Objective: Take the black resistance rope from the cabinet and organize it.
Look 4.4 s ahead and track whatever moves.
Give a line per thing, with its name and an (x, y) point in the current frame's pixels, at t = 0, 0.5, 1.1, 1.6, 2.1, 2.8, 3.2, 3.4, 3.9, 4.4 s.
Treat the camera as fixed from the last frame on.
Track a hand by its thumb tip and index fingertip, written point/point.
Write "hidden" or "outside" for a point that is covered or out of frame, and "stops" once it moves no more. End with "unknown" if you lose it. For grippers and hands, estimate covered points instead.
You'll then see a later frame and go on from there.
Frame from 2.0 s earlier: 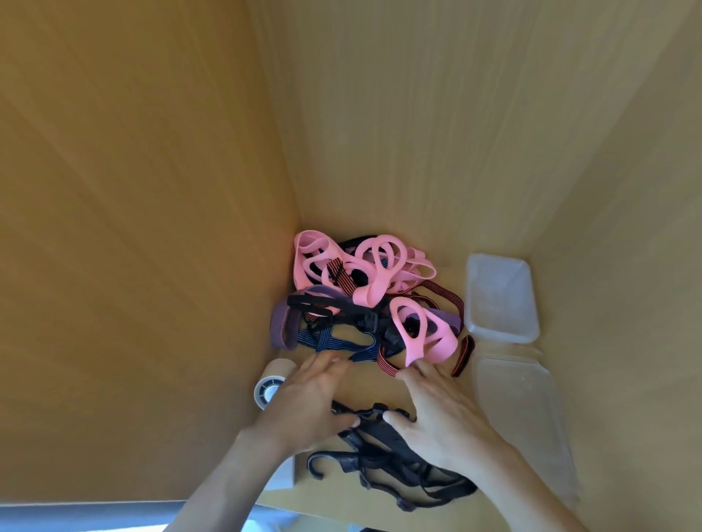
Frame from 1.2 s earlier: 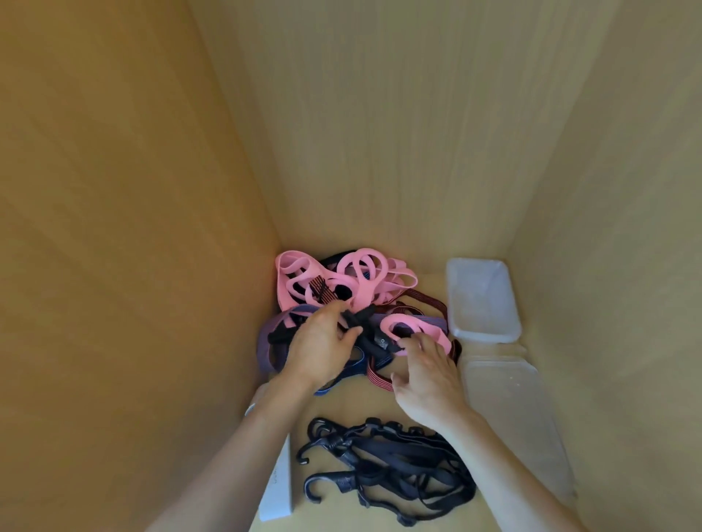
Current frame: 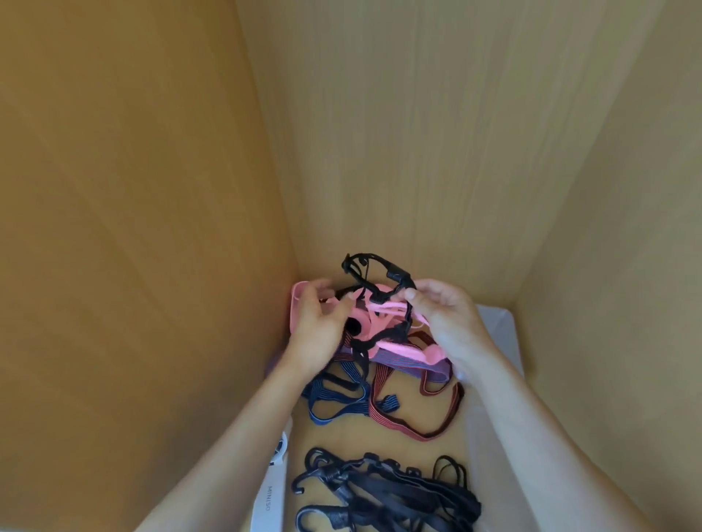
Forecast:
black resistance rope with hooks: (384, 294) (396, 291) (393, 280) (388, 240) (428, 188) (424, 249) (416, 281) (408, 280) (411, 304) (409, 310)
pink resistance band with loop handles: (408, 349) (416, 373) (422, 388) stops
left hand: (351, 296)/(337, 286) (381, 345)/(383, 345) (333, 334)/(348, 323) (338, 364)/(340, 328) (397, 366)/(383, 315) (358, 308)/(371, 311) (362, 258)/(380, 266) (390, 239)/(403, 250) (400, 259)/(420, 249) (393, 267)/(410, 254)
right hand: (406, 291)/(397, 294) (417, 284)/(410, 288) (434, 247)/(427, 253) (467, 166)/(461, 172) (506, 123)/(501, 131) (518, 206)/(515, 208) (491, 255)/(489, 260) (474, 276)/(469, 280) (423, 296)/(427, 327) (452, 276)/(455, 322)

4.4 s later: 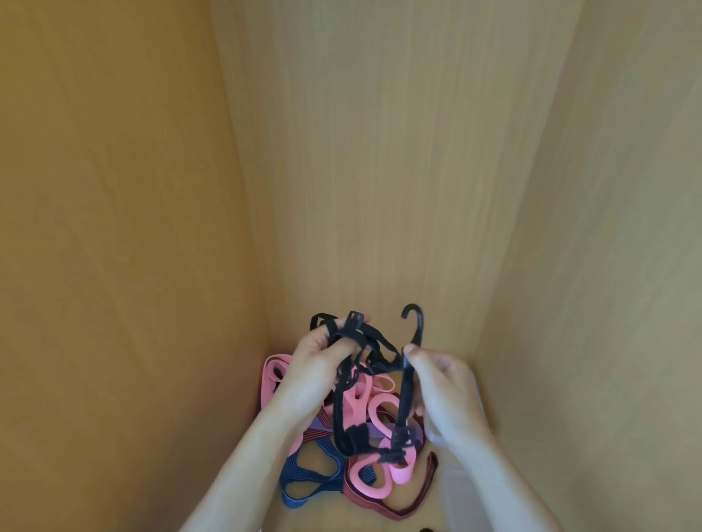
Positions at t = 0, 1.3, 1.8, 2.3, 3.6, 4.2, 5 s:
black resistance rope with hooks: (371, 378) (445, 340) (452, 413) (398, 398) (375, 395) (373, 427) (353, 475)
left hand: (355, 337)/(370, 323) (285, 418)/(291, 428) (307, 417)/(323, 407) (345, 394)/(365, 340) (365, 343)/(372, 361) (320, 365)/(336, 373) (337, 487)/(349, 470)
right hand: (408, 343)/(414, 388) (596, 215)/(571, 247) (506, 264)/(510, 295) (384, 341)/(379, 367) (346, 393)/(359, 383) (362, 452)/(366, 443) (350, 505)/(347, 464)

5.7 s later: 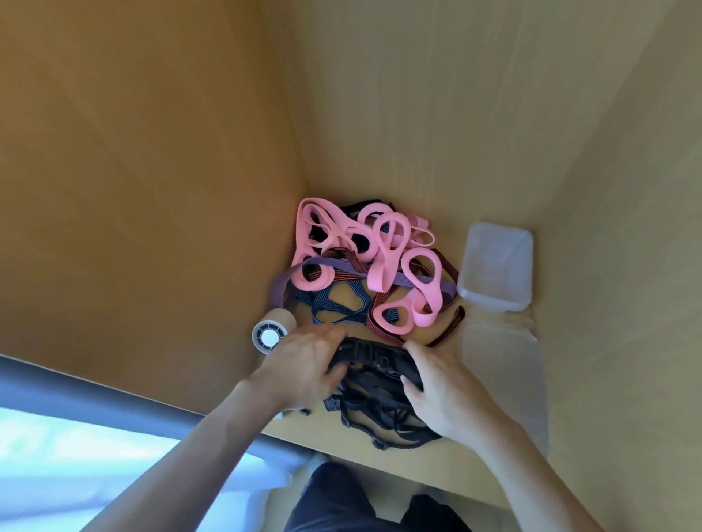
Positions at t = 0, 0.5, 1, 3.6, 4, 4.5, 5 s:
black resistance rope with hooks: (371, 356) (361, 360) (359, 360) (361, 343) stops
black resistance rope with hooks: (355, 210) (355, 210) (355, 210) (357, 119) (342, 132) (394, 187) (358, 182)
left hand: (346, 362)/(340, 352) (355, 377)/(362, 351) (351, 384)/(358, 351) (360, 384)/(366, 351) (319, 293)/(333, 265) (361, 194)/(369, 216) (315, 122)/(337, 143)
right hand: (403, 372)/(407, 366) (401, 392)/(416, 362) (385, 395)/(411, 350) outside (382, 7)/(367, 0) (406, 75)/(396, 55) (421, 166)/(410, 148)

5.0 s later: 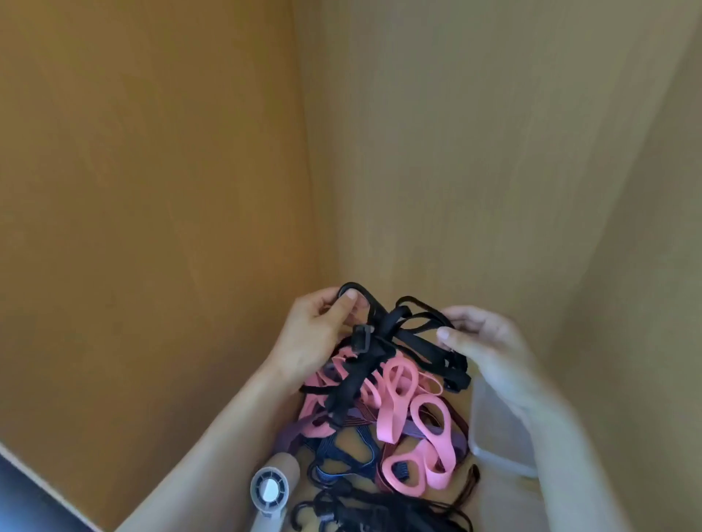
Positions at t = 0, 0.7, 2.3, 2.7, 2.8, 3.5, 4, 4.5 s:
black resistance rope with hooks: (384, 342) (449, 335) (459, 211) (480, 205) (487, 201) (433, 301) (463, 308) (486, 315)
left hand: (352, 293)/(367, 309) (366, 233)/(372, 257) (386, 319)/(371, 331) (343, 327)/(341, 344) (339, 328)/(335, 348) (395, 247)/(402, 253) (412, 254)/(404, 239) (396, 233)/(392, 216)
right hand: (435, 332)/(427, 320) (466, 328)/(460, 312) (583, 16)/(548, 47) unknown

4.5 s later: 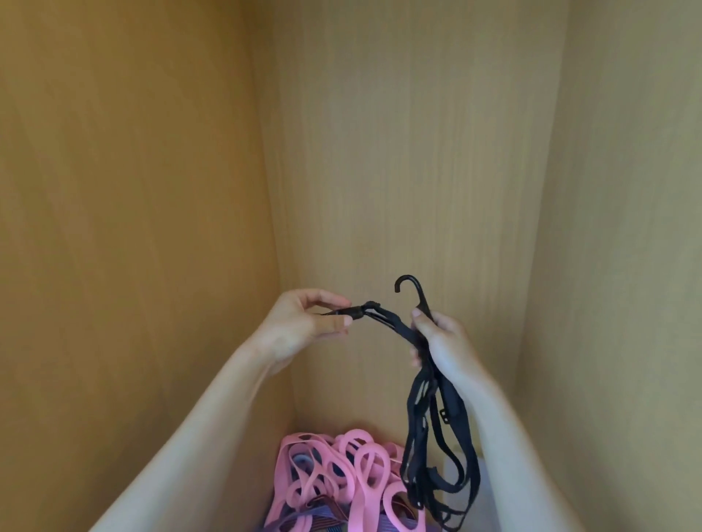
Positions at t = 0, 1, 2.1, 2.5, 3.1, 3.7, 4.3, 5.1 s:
black resistance rope with hooks: (433, 395) (384, 413) (376, 398) (366, 479) outside outside outside outside
left hand: (350, 325)/(346, 310) (379, 312)/(380, 313) (365, 400)/(359, 407) unknown
right hand: (412, 311)/(412, 334) (359, 333)/(356, 336) (432, 367)/(428, 380) (411, 445)/(400, 454) outside outside/(388, 528) outside outside

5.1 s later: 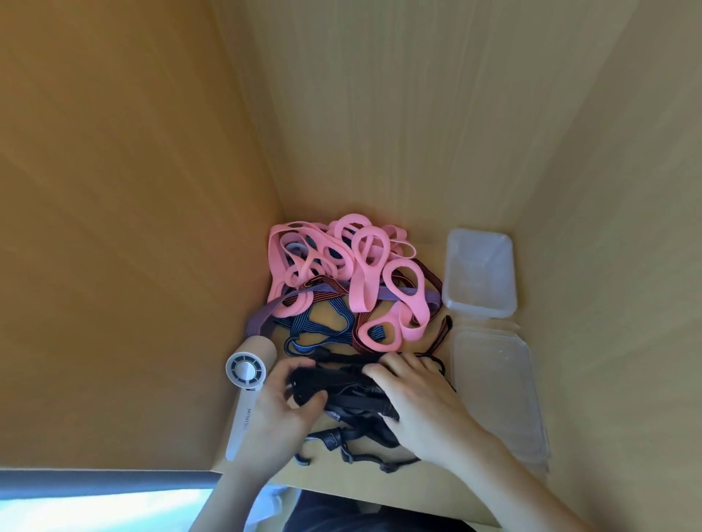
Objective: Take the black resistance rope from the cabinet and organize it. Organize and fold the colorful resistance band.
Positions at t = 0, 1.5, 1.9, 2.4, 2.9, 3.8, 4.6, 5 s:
black resistance rope with hooks: (346, 389) (363, 414) (363, 405) (365, 404) (370, 404) (371, 396) stops
red and black striped resistance band: (433, 346) (433, 346) (433, 346) (433, 346) (433, 346) (394, 303) (396, 164) (396, 129)
left hand: (324, 393)/(316, 367) (364, 449)/(358, 387) (361, 441)/(357, 372) (366, 437)/(358, 369) (366, 453)/(363, 360) (327, 359)/(335, 345) (397, 291)/(362, 229) (352, 278)/(370, 271)
right hand: (381, 409)/(362, 369) (382, 477)/(381, 402) (374, 447)/(376, 378) (378, 463)/(374, 361) (370, 438)/(379, 365) (396, 309)/(375, 305) (415, 123)/(400, 100) (429, 87)/(419, 23)

